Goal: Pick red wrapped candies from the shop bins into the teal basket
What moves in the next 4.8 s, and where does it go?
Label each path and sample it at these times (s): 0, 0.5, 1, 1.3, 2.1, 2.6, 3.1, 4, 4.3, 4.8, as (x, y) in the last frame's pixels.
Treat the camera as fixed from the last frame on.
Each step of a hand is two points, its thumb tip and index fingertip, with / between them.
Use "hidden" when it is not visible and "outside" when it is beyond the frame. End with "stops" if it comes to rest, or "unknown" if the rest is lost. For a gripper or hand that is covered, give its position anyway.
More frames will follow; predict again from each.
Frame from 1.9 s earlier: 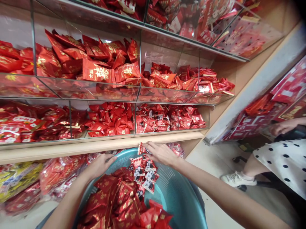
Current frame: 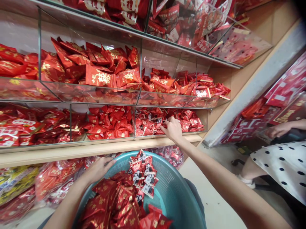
red and white cartoon candy: hidden hidden (163, 121) (162, 120) (124, 159) (124, 162) (126, 164) stops
right hand: (161, 125)/(164, 125) (158, 125)/(163, 124) (164, 123)/(163, 120) (170, 121)/(169, 118) (127, 152)/(125, 153) (126, 155)/(125, 155) (127, 159)/(126, 159) (166, 128)/(163, 126) (167, 127)/(166, 126) (170, 123)/(168, 124)

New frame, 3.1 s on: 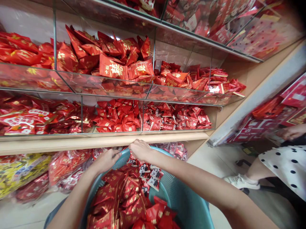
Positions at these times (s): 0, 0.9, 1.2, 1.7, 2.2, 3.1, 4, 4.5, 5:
red and white cartoon candy: hidden hidden hidden (174, 121) (174, 120) (167, 123) (153, 182) (149, 184) (148, 184)
right hand: (134, 152)/(133, 152) (174, 123)/(171, 121) (175, 122)/(174, 121) (178, 118)/(176, 119) (178, 124)/(176, 124) (171, 125)/(172, 124) (158, 178)/(158, 173) (155, 181)/(154, 176) unknown

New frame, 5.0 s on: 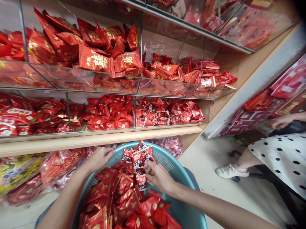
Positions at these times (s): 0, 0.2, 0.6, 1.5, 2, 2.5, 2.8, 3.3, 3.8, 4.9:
red and white cartoon candy: hidden hidden hidden (164, 118) (161, 122) (150, 164) (148, 169) (145, 172) (144, 170) (145, 174)

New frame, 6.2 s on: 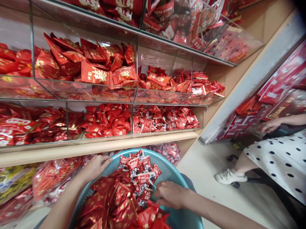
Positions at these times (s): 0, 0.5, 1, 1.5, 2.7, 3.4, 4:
teal plastic basket: (137, 197) (137, 193) (137, 191) (138, 190) (136, 198) (136, 199) (136, 200)
red and white cartoon candy: hidden hidden (153, 118) (152, 118) (155, 158) (148, 167) (143, 177)
right hand: (160, 202)/(159, 203) (160, 112)/(158, 109) (154, 113)/(154, 113) (152, 113)/(156, 114) (162, 164)/(159, 165) (153, 171)/(150, 172) (148, 186)/(145, 186)

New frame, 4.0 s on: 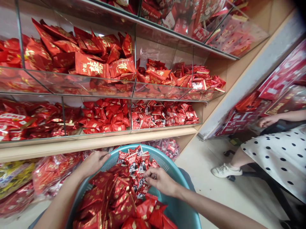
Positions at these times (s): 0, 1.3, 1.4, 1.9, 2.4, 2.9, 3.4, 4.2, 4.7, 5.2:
red and white cartoon candy: hidden (157, 183) (157, 182) (156, 182) (155, 181) (159, 185) (152, 163) (148, 158) stops
right hand: (146, 180)/(144, 180) (158, 166)/(155, 166) (160, 174)/(157, 173) (162, 180)/(157, 172) (161, 174)/(154, 169) (165, 180)/(159, 175) (159, 164)/(157, 157) (152, 155)/(152, 152) (157, 140)/(154, 140) (137, 118)/(145, 110)

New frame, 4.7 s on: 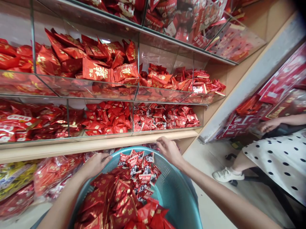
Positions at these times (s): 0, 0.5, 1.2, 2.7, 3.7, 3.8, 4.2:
red and white cartoon candy: hidden (143, 122) (150, 131) (138, 176) (136, 176) (135, 177) (134, 179)
right hand: (158, 142)/(156, 143) (139, 120)/(147, 113) (148, 138)/(155, 122) (144, 183)/(132, 171) (136, 174)/(136, 176) (133, 176)/(134, 178) (129, 176)/(131, 173)

